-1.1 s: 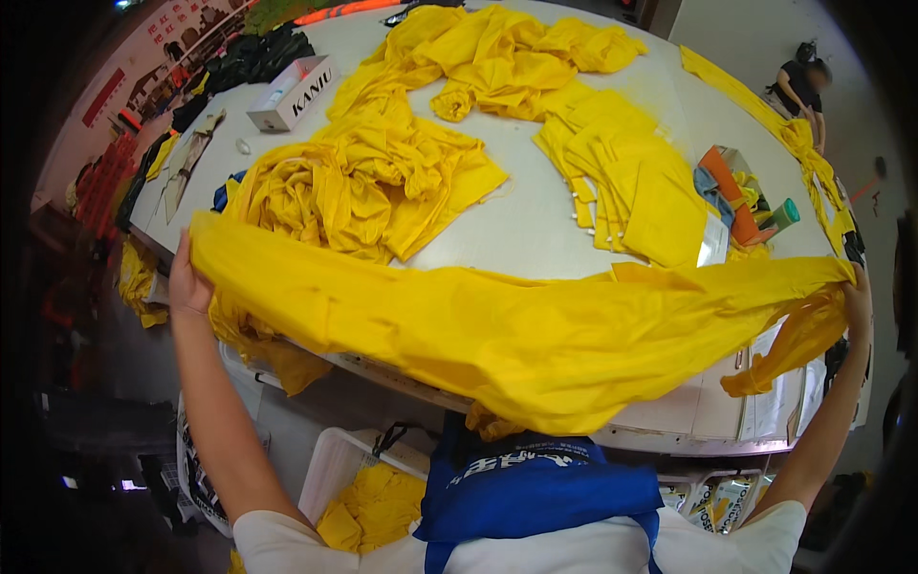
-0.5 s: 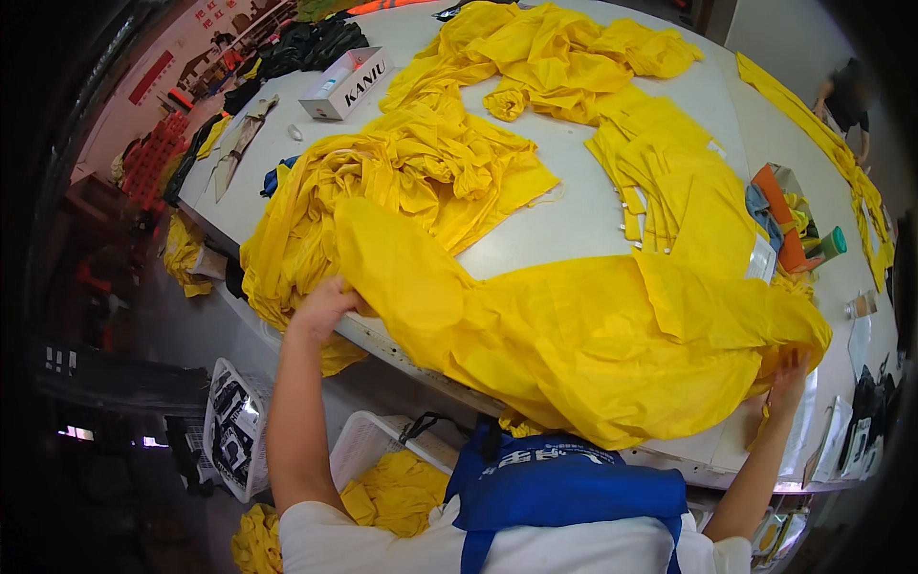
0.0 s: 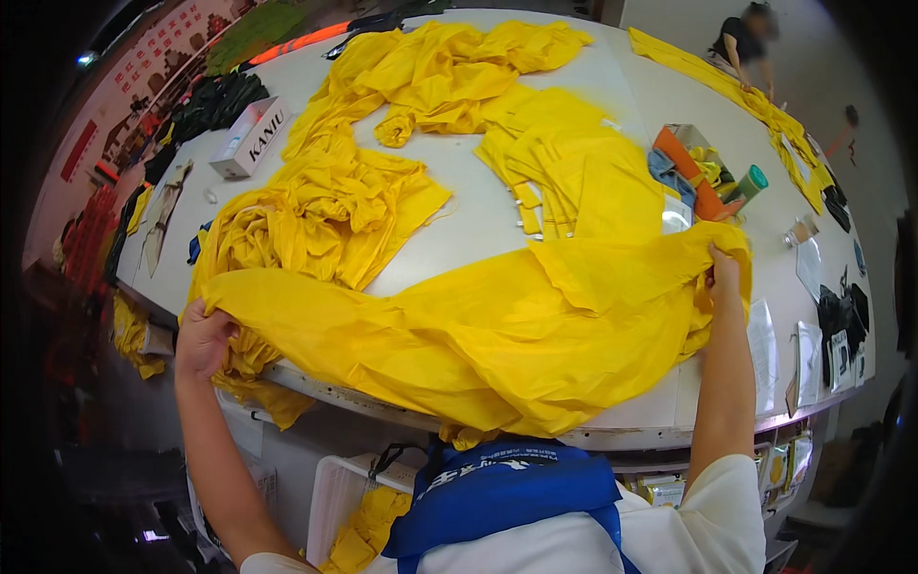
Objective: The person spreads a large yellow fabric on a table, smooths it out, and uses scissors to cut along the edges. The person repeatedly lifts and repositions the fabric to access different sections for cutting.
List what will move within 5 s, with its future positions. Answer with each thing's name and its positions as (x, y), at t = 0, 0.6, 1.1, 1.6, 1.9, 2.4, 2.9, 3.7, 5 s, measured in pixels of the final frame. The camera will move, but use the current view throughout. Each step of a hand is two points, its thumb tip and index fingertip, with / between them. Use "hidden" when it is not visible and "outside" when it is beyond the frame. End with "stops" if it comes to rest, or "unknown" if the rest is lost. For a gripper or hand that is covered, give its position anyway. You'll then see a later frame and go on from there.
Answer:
large yellow fabric garment: (495, 342) (307, 130) (422, 239) (463, 188) (469, 230) (475, 229) (469, 246) (528, 283) (574, 294)

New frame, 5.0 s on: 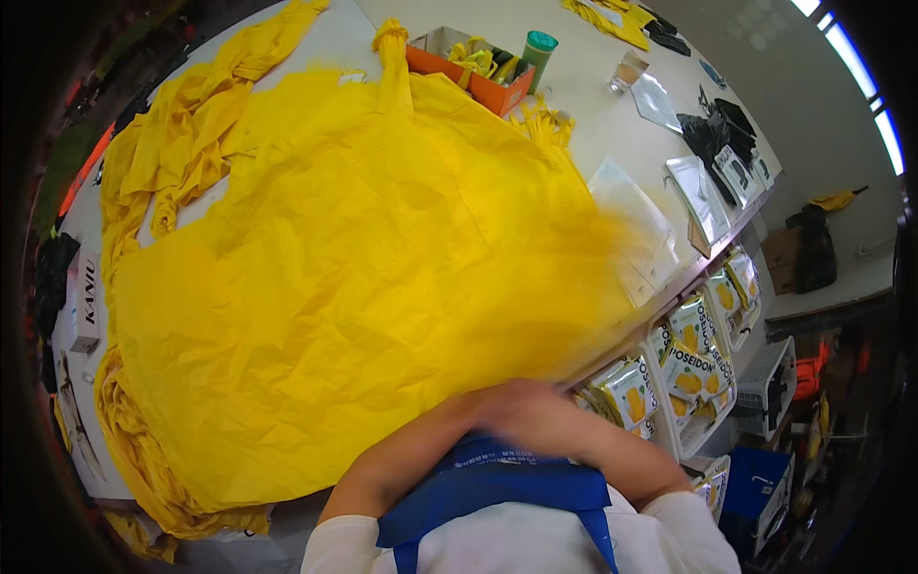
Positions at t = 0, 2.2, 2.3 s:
large yellow fabric garment: (366, 287) (324, 295) (324, 293)
left hand: (531, 388)/(532, 354) (335, 351)/(321, 328) (337, 351)/(328, 328)
right hand: (531, 394)/(511, 361) (416, 340)/(409, 335) (414, 337)/(408, 334)

